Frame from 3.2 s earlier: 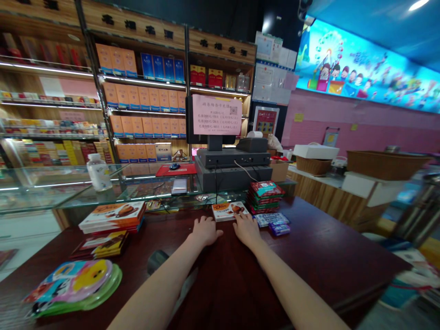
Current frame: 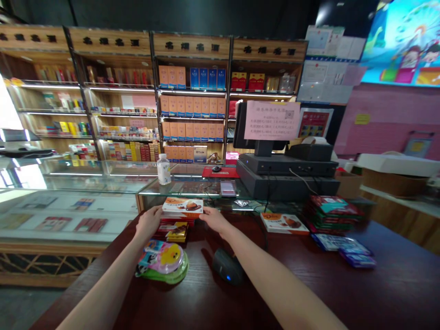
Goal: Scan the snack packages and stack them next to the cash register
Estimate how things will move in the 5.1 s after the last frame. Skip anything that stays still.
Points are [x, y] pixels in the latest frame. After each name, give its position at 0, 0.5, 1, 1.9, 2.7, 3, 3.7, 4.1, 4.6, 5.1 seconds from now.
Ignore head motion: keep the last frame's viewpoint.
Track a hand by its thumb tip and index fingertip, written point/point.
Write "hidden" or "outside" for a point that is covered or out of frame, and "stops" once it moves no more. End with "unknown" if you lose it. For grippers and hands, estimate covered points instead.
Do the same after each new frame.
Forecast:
white and orange Dove chocolate box: [183, 206] [210, 203] [232, 206] [229, 211] [226, 214] stops
black handheld barcode scanner: [228, 266] [228, 266] [228, 266] [228, 266] [228, 266] [237, 262] [250, 233] [250, 234] [240, 254] [229, 269]
left hand: [160, 209]/[163, 208] [187, 208]/[189, 206] [214, 212]/[211, 205] [216, 215]/[206, 204] [216, 221]/[215, 208] [214, 221]/[212, 209] [214, 220]/[210, 207] [213, 221]/[211, 212] [213, 221]/[212, 209] [213, 219]/[213, 208]
right hand: [198, 217]/[192, 210] [229, 217]/[221, 205] [250, 223]/[246, 209] [248, 230]/[244, 218] [253, 276]/[235, 246] [247, 275]/[233, 247] [256, 248]/[247, 228] [257, 249]/[250, 232] [251, 268]/[239, 241] [240, 282]/[229, 258]

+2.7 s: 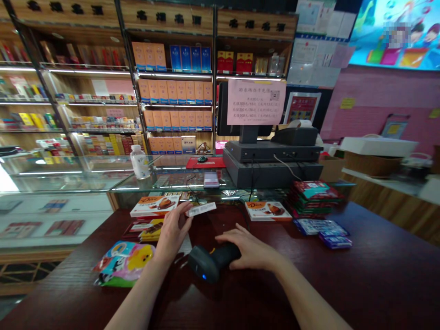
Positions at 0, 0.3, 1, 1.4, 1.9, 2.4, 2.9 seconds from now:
white and orange Dove chocolate box: [201, 209] [201, 208] [200, 209] [200, 210] [200, 209] [198, 207] [192, 203]
black handheld barcode scanner: [212, 261] [211, 260] [225, 228] [226, 229] [216, 250] [204, 267] [206, 267]
left hand: [191, 217]/[190, 203] [190, 217]/[186, 204] [189, 216]/[185, 202] [189, 217]/[187, 207] [189, 217]/[187, 204] [188, 215]/[189, 203] [172, 206]/[169, 198]
right hand: [231, 271]/[214, 241] [225, 270]/[211, 243] [233, 243]/[225, 222] [234, 244]/[228, 226] [227, 264]/[217, 236] [216, 280]/[206, 255] [222, 236]/[218, 224]

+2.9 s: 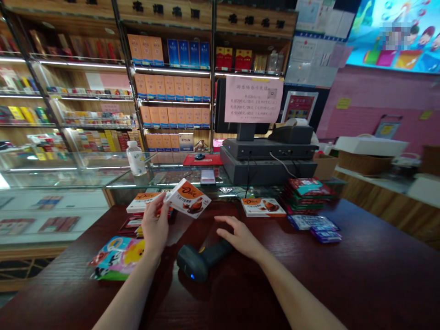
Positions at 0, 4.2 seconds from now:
white and orange Dove chocolate box: [188, 199] [263, 203]
left hand: [168, 202]/[166, 194] [252, 217]/[247, 200]
right hand: [218, 231]/[214, 219] [288, 215]/[279, 204]

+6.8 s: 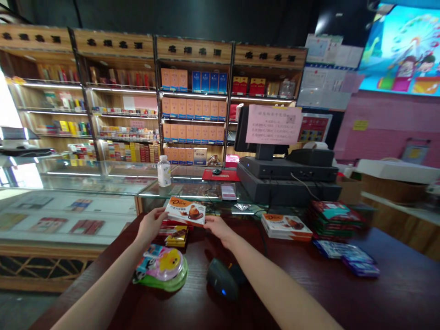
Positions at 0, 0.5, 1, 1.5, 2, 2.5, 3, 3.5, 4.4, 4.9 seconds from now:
white and orange Dove chocolate box: [186, 212] [205, 208] [224, 209] [225, 215] [216, 214] [217, 217] stops
black handheld barcode scanner: [226, 278] [226, 278] [226, 278] [226, 278] [226, 278] [226, 278] [233, 275] [237, 261] [241, 253] [235, 274]
left hand: [166, 212]/[167, 210] [190, 209]/[189, 204] [211, 215]/[204, 204] [211, 218]/[203, 211] [208, 217]/[202, 211] [209, 222]/[209, 209] [208, 224]/[212, 211] [207, 227]/[211, 213] stops
right hand: [204, 227]/[197, 222] [223, 229]/[217, 223] [244, 228]/[238, 221] [251, 230]/[246, 216] [255, 232]/[248, 218] [255, 266]/[241, 243] [246, 291]/[232, 258] [245, 274]/[235, 247] [248, 266]/[242, 246] [247, 286]/[235, 257]

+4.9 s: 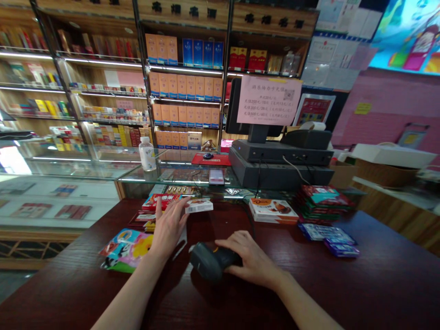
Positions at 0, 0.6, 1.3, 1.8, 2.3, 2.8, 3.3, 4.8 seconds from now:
white and orange Dove chocolate box: [199, 205] [198, 203] [206, 201] [212, 200] [213, 197] [216, 199] [218, 198] [272, 207]
right hand: [224, 270]/[215, 243] [228, 257]/[220, 238] [234, 226]/[232, 211] [234, 225]/[233, 207] [238, 224]/[236, 206] [243, 223]/[240, 206] [246, 218]/[242, 203] [294, 225]/[291, 213]

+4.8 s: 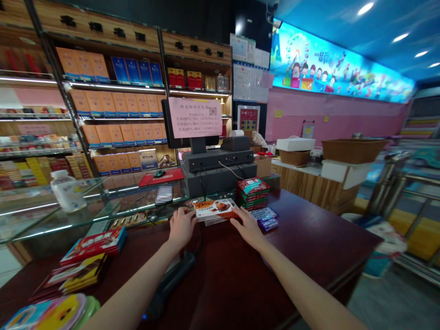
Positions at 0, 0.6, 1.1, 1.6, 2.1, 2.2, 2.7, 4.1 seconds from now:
left hand: [196, 218]/[197, 212] [203, 216]/[202, 210] [205, 214]/[204, 210] [205, 215]/[203, 209] [185, 218]/[186, 212] [180, 220]/[181, 214] [146, 234]/[151, 225] [59, 259]/[64, 258]
right hand: [232, 219]/[231, 210] [235, 218]/[234, 206] [237, 217]/[236, 204] [238, 217]/[235, 205] [228, 220]/[224, 209] [225, 222]/[220, 210] [204, 230]/[198, 218] [156, 247]/[150, 238]

